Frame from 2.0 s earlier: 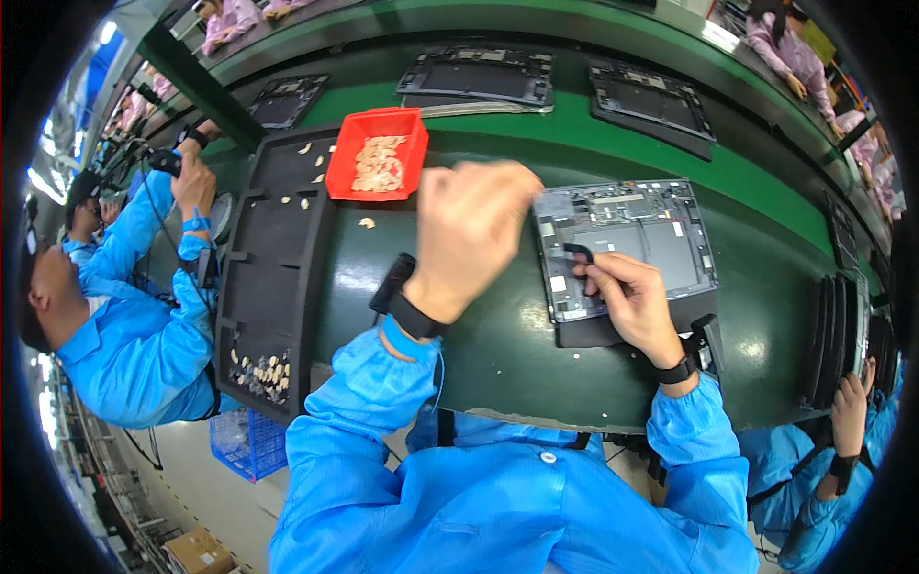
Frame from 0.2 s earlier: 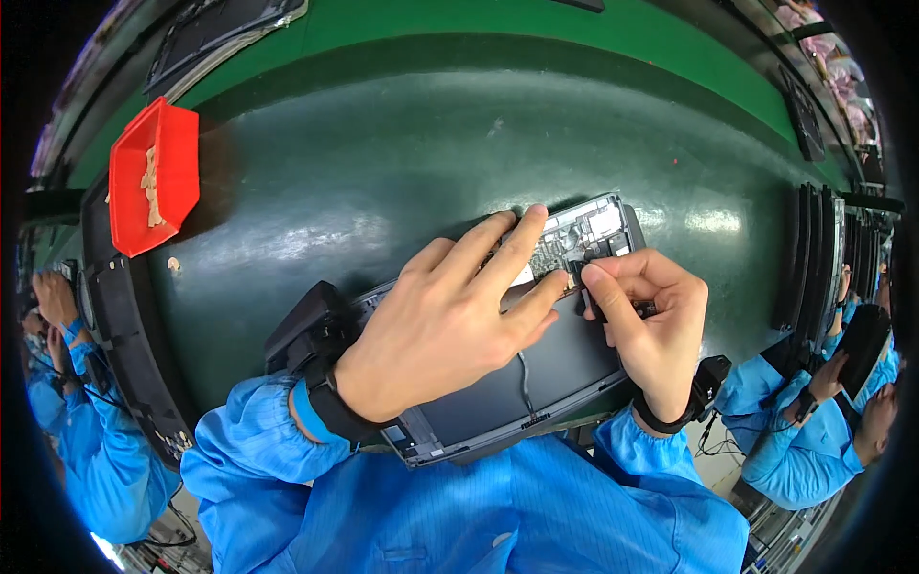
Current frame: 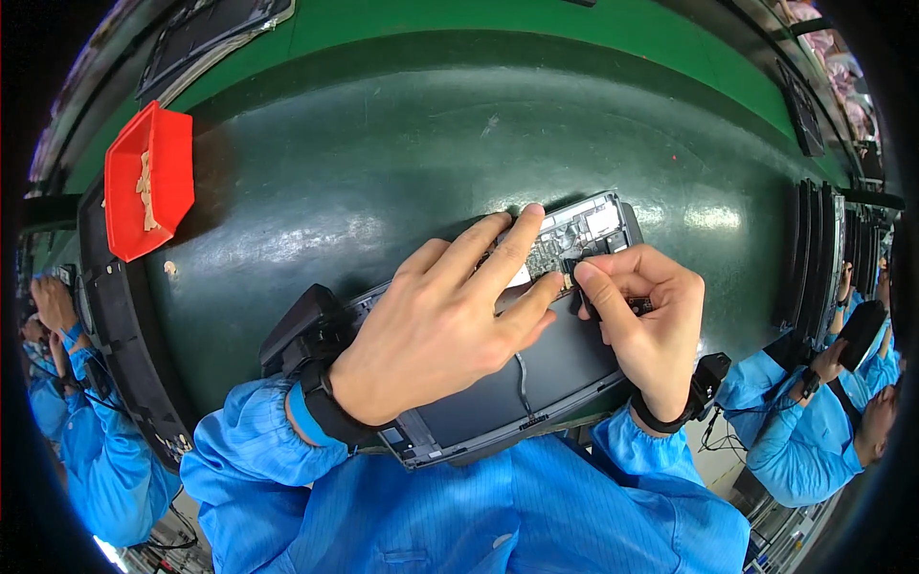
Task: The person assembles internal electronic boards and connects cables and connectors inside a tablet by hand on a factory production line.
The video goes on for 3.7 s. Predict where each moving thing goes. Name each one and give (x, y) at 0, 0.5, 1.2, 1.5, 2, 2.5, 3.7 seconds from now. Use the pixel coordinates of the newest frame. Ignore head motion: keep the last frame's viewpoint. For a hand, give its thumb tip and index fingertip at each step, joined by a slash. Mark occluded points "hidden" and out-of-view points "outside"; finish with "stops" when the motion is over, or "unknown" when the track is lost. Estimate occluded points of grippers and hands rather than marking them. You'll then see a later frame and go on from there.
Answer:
open tablet chassis: (510, 356) (510, 354) (508, 356) (506, 358) (497, 355) (502, 334) (504, 313)
black foam pad: (633, 227) (633, 227) (633, 227) (633, 227) (633, 227) (633, 227) (630, 247)
small board with black flex cable: (577, 283) (577, 283) (577, 284) (578, 284) (596, 280) (638, 283) hidden
left hand: (524, 318)/(547, 277) (525, 322)/(546, 280) (527, 320)/(544, 279) (526, 317)/(550, 275) (531, 307)/(553, 266) (595, 318)/(614, 283) (577, 406)/(586, 298)

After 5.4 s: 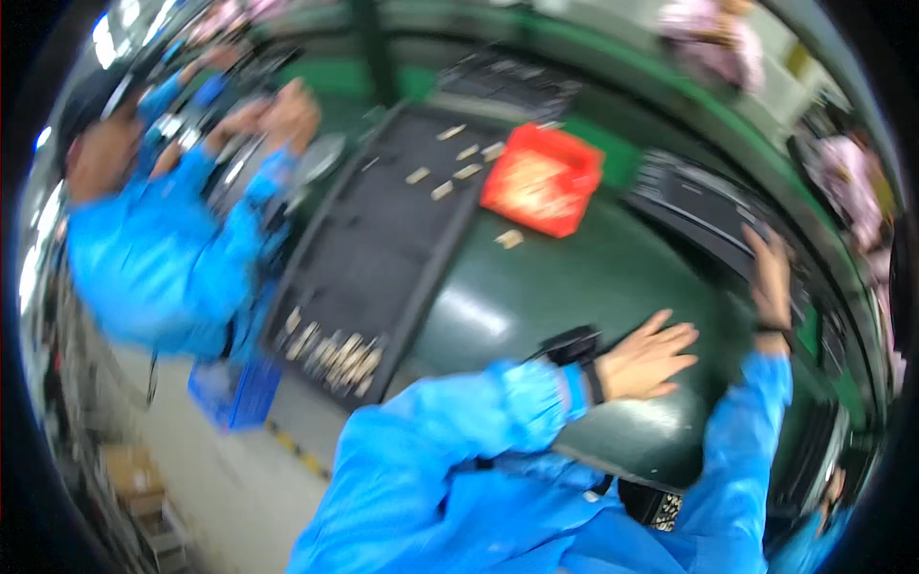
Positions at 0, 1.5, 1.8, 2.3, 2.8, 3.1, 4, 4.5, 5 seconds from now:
open tablet chassis: (704, 205) (686, 340) (678, 343) (678, 343) (678, 343) (678, 343) (678, 343) (678, 343) (657, 388)
black foam pad: (689, 241) (670, 411) (681, 461) stops
small board with black flex cable: hidden (710, 263) (710, 295) (684, 318) (683, 306) (672, 299) (670, 301) (698, 316) (718, 360)
left hand: (672, 388)/(693, 357) (666, 260)/(668, 238) (695, 310)/(694, 301) (685, 308)/(688, 288) (635, 218)/(638, 209) (620, 227)/(639, 205) (531, 157)/(529, 135) (693, 324)/(684, 329) (675, 373)/(699, 349)
right hand: (750, 228)/(747, 220) (723, 346)/(721, 317) (714, 300)/(702, 282) (685, 319)/(684, 294) (702, 317)/(692, 303) (678, 314)/(668, 294) (679, 319)/(677, 297) (705, 321)/(701, 301) (729, 351)/(725, 349)

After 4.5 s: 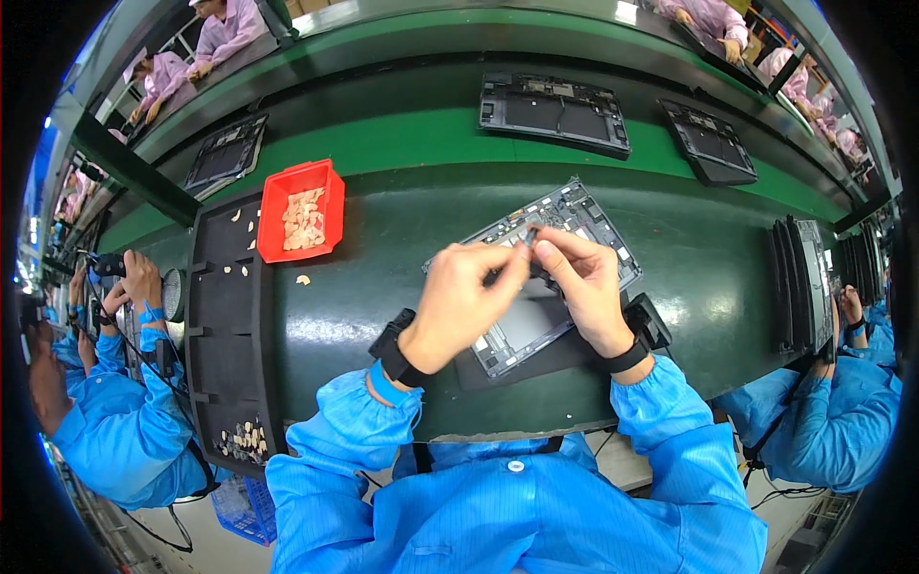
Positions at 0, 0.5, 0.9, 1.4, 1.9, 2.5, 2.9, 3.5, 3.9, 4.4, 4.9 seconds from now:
open tablet chassis: (534, 277) (542, 335) (546, 348) (546, 350) (547, 349) (546, 351) (546, 349) (542, 340) stops
small board with black flex cable: (531, 244) (600, 271) (585, 287) (584, 293) (584, 293) (582, 295) (581, 291) (616, 287) stops
left hand: (524, 258)/(521, 266) (553, 311)/(566, 272) (557, 320)/(568, 286) (558, 321)/(561, 296) (558, 320)/(560, 296) (558, 318)/(565, 291) (560, 316)/(567, 286) (605, 306)/(606, 290) (599, 311)/(602, 298) (600, 306)/(601, 295) (609, 302)/(605, 293)
right hand: (543, 245)/(531, 225) (608, 255)/(605, 254) (583, 272)/(581, 277) (582, 279)/(582, 285) (582, 282)/(582, 288) (580, 283)/(581, 287) (579, 281)/(582, 284) (631, 248)/(613, 255) (637, 241)/(623, 246) stops

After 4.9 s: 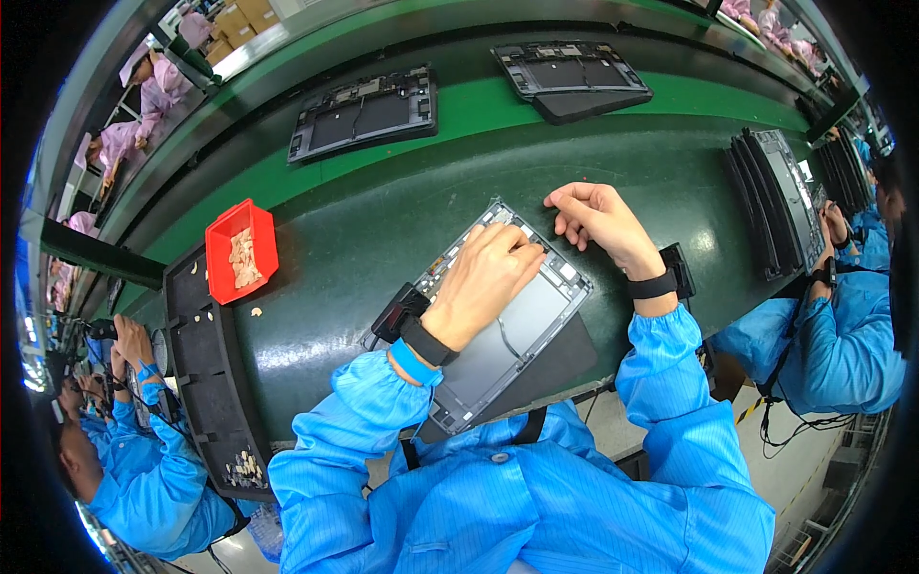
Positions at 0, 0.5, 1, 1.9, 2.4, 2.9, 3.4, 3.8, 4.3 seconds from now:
open tablet chassis: (485, 316) (481, 315) (470, 310) (496, 275) (630, 189) (690, 81) (606, 68) stops
open tablet chassis: (569, 72) (569, 72) (569, 72) (569, 72) (569, 72) (569, 72) (499, 67) (505, 204) (484, 234)
black foam pad: (556, 363) (556, 363) (556, 363) (492, 350) (632, 252) (689, 98) (627, 99) stops
black foam pad: (584, 106) (584, 106) (584, 106) (584, 106) (584, 106) (584, 106) (504, 110) (528, 287) (508, 314)
left hand: (540, 265)/(535, 256) (564, 311)/(533, 247) (564, 358)/(547, 292) (520, 373)/(556, 319) (569, 343)/(606, 296) (570, 346)/(578, 282) (575, 341)/(580, 276) (472, 415)/(471, 374) (258, 447)/(245, 439)
right hand: (555, 197)/(547, 207) (544, 222)/(554, 229) (561, 265)/(578, 266) (602, 307)/(611, 272) (718, 220)/(708, 193) (748, 80)/(771, 93) (558, 69)/(583, 81) (609, 173)/(603, 154) (583, 181)/(578, 162)

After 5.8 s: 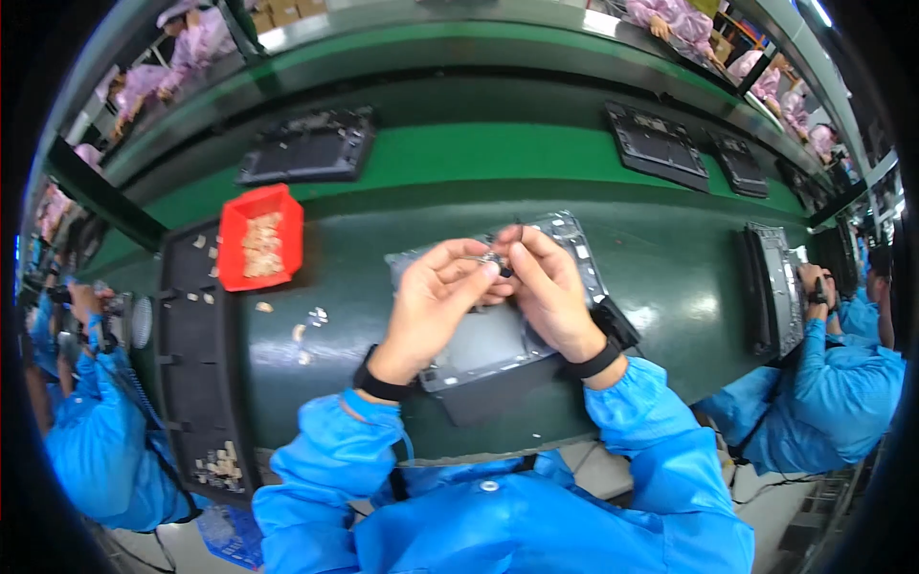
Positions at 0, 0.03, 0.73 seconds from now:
small board with black flex cable: (498, 261) (501, 263) (485, 285)
right hand: (520, 252)/(501, 234) (521, 249)/(497, 230) (493, 286)/(482, 255)

